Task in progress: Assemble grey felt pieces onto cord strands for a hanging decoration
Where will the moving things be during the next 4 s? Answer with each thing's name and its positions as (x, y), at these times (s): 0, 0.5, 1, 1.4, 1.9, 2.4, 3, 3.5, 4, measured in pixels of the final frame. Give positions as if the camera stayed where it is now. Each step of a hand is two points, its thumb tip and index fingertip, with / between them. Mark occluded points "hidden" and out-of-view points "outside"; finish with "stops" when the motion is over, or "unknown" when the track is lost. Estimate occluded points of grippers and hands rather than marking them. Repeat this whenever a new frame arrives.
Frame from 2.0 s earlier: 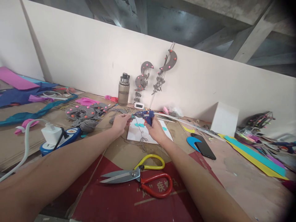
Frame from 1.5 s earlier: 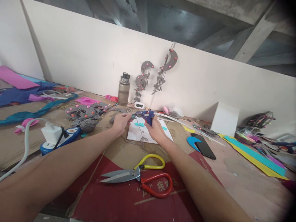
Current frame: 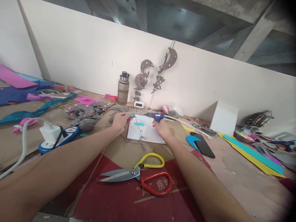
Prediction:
blue hot glue gun: (156, 116) (155, 120) (157, 122) hidden hidden hidden hidden hidden hidden
grey and teal felt piece on cord: (132, 115) (138, 116) (141, 117) (142, 118) stops
left hand: (133, 114)/(131, 115) (138, 115)/(136, 117) (140, 116)/(139, 117) (141, 117)/(140, 118) (142, 118)/(139, 118) (144, 119)/(141, 119) (144, 120)/(143, 122) (144, 123)/(142, 124) (143, 119)/(141, 120)
right hand: (154, 122)/(154, 122) (153, 124)/(157, 125) (141, 121)/(147, 117) (147, 119)/(147, 121) (148, 118)/(147, 124) (148, 118)/(147, 121) (146, 120)/(145, 121) stops

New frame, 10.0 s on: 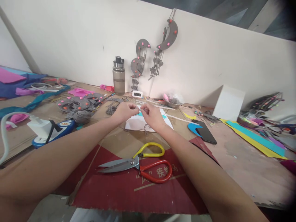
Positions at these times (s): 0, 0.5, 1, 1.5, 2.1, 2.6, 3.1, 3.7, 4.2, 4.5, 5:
grey and teal felt piece on cord: (139, 109) (140, 109) (140, 109) (131, 107) (138, 106) (136, 105) (140, 106) (140, 105) (140, 103) (141, 103) (142, 103)
left hand: (139, 111)/(138, 113) (140, 109)/(139, 111) (139, 112)/(139, 113) (134, 105)/(133, 107) (138, 105)/(137, 105) (138, 102)/(136, 104) (141, 102)/(138, 104) (141, 103)/(139, 104) (141, 103)/(138, 105) (142, 103)/(140, 104) (141, 103)/(141, 105)
right hand: (142, 111)/(140, 110) (143, 110)/(142, 109) (142, 109)/(141, 110) (156, 98)/(155, 101) (134, 109)/(141, 100) (143, 104)/(142, 108) (144, 104)/(145, 111) (145, 104)/(146, 105) (144, 103)/(143, 108) stops

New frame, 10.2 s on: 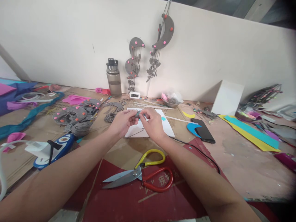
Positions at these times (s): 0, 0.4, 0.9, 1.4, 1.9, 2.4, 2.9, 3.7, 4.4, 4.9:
grey and teal felt piece on cord: (138, 114) (137, 113) (136, 114) (139, 116) (139, 116) (137, 114) (138, 119) (144, 116) (135, 113) (126, 106)
left hand: (139, 112)/(138, 114) (137, 111)/(138, 113) (138, 113)/(136, 115) (140, 118)/(141, 119) (139, 115)/(138, 117) (137, 115)/(136, 115) (137, 120)/(136, 120) (144, 117)/(142, 118) (136, 111)/(134, 113) (126, 104)/(124, 106)
right hand: (141, 115)/(140, 116) (142, 117)/(138, 116) (140, 118)/(136, 117) (141, 115)/(139, 114) (154, 106)/(151, 110) (148, 112)/(145, 113) (160, 103)/(156, 104) (145, 117)/(145, 119) (146, 121)/(143, 122) (133, 135)/(134, 140)

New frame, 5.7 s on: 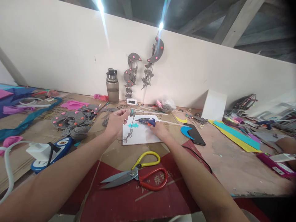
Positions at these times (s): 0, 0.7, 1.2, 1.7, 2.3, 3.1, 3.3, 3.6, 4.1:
blue hot glue gun: (149, 121) (149, 113) (144, 114) (143, 116) (144, 115) (146, 114) (151, 114) (152, 120) (153, 124)
grey and teal felt piece on cord: (132, 113) (128, 113) (129, 113) (129, 113) (129, 113) (128, 113) (125, 112) (128, 112) (133, 112)
left hand: (131, 112)/(130, 114) (129, 112)/(127, 113) (128, 111)/(127, 113) (128, 112)/(127, 113) (128, 112)/(127, 113) (127, 112)/(126, 113) (125, 111)/(123, 112) (127, 111)/(126, 113) (131, 113)/(130, 112)
right hand: (152, 126)/(153, 126) (146, 124)/(146, 115) (145, 125)/(144, 116) (144, 126)/(143, 119) (144, 125)/(144, 119) (145, 125)/(145, 118) (149, 122)/(150, 118) (151, 124)/(153, 127) (133, 120)/(140, 111)

